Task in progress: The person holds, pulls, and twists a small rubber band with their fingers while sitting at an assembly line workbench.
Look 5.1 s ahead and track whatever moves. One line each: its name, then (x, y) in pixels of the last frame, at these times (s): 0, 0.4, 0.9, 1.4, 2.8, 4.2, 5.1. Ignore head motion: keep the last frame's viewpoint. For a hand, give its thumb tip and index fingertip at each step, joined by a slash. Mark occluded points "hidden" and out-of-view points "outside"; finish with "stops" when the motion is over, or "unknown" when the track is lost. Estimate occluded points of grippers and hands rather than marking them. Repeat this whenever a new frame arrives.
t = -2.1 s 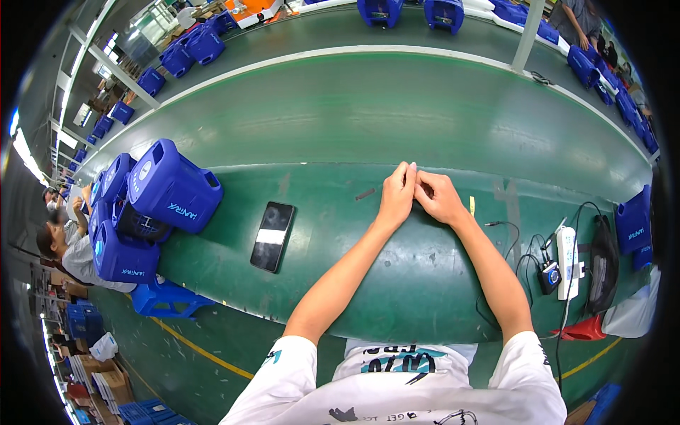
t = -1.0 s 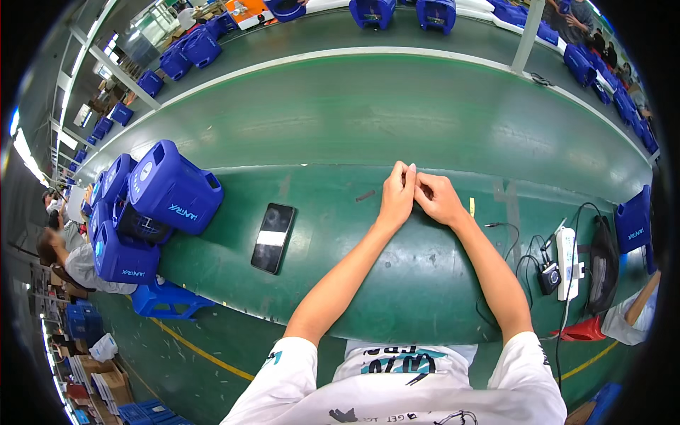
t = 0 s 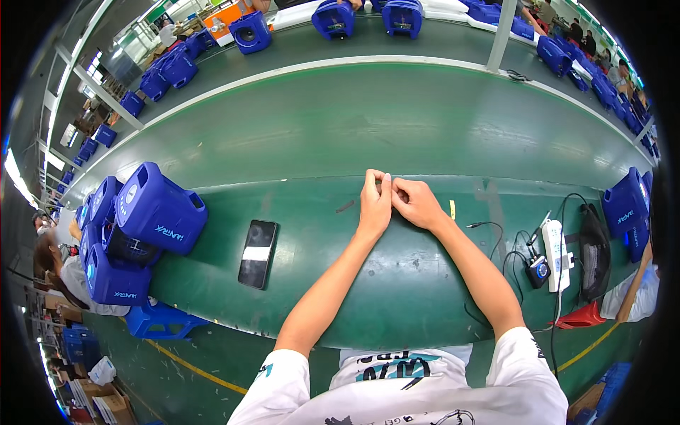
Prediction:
right hand: (390, 193)/(397, 197) (391, 193)/(398, 197) (399, 180)/(403, 183) stops

